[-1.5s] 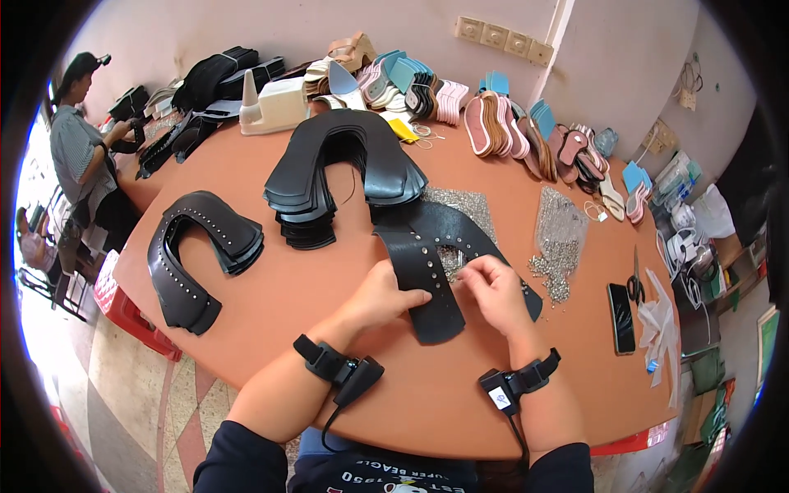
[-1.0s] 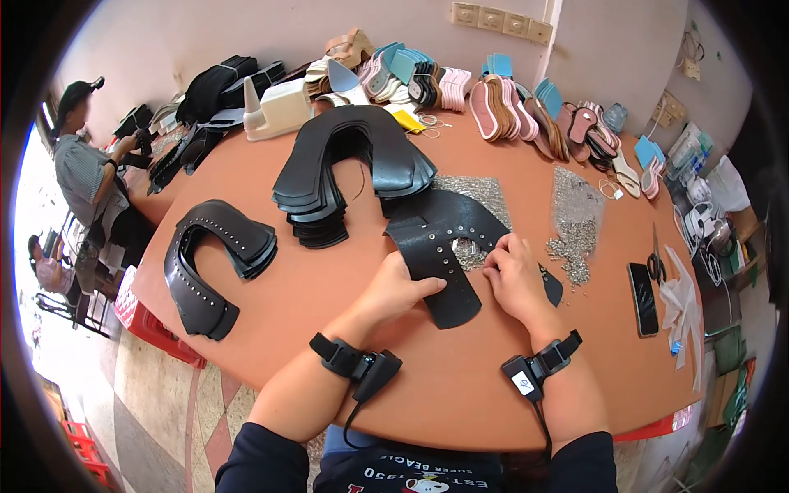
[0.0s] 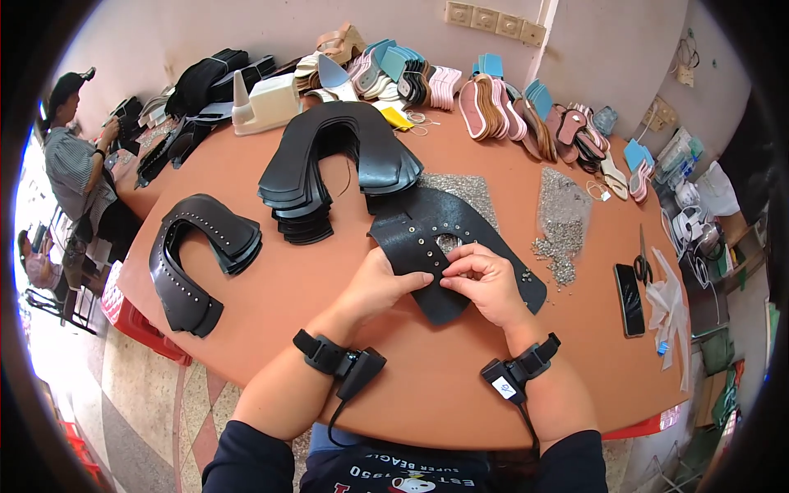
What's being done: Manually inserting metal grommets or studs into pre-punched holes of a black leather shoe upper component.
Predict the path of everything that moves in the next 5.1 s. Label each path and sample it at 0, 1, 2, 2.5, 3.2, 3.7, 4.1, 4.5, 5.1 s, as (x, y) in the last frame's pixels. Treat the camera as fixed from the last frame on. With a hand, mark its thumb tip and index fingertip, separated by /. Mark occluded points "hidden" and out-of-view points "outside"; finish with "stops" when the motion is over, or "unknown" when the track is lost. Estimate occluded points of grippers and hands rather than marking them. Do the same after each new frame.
left hand: (430, 276)/(433, 248) (425, 287)/(434, 263) (431, 290)/(441, 263) (436, 290)/(442, 262) (439, 285)/(444, 256) (440, 278)/(447, 258) stops

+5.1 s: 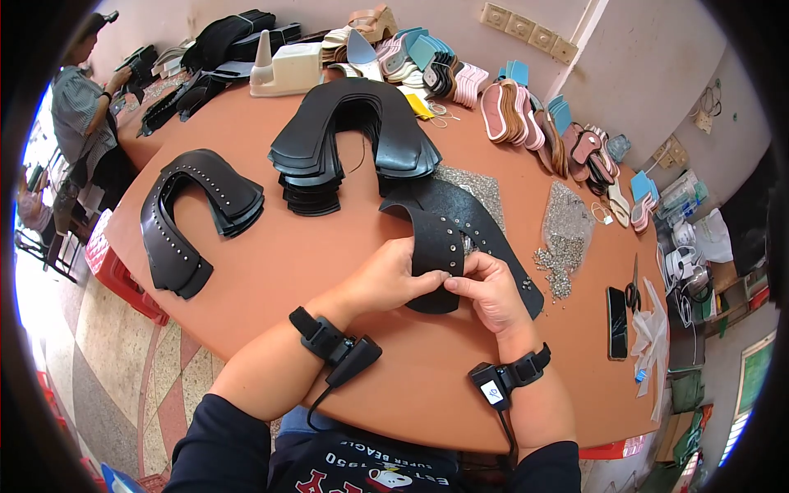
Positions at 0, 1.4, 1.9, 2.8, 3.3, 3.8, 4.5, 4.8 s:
left hand: (444, 279)/(452, 257) (433, 252)/(438, 227) (440, 255)/(448, 235) (438, 276)/(453, 243) (436, 278)/(453, 244) (436, 273)/(452, 243) (433, 270)/(449, 240) (429, 260)/(438, 228)
right hand: (447, 282)/(455, 277) (472, 255)/(470, 256) (453, 271)/(456, 261) (454, 273)/(468, 258) (453, 274)/(466, 259) (454, 273)/(462, 268) (464, 260)/(465, 269) (479, 261)/(481, 261)

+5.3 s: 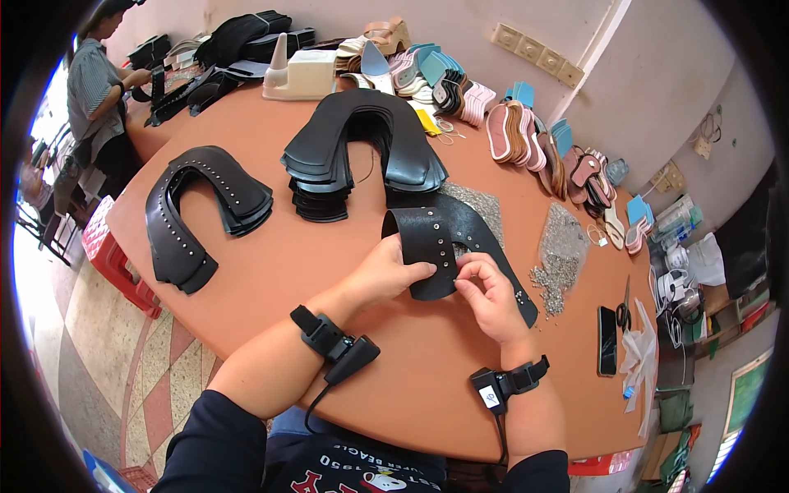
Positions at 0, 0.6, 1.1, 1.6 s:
left hand: (435, 269)/(441, 241) (439, 277)/(451, 248) stops
right hand: (460, 281)/(462, 280) (454, 281)/(467, 270) (454, 282)/(469, 261) (456, 285)/(455, 275)

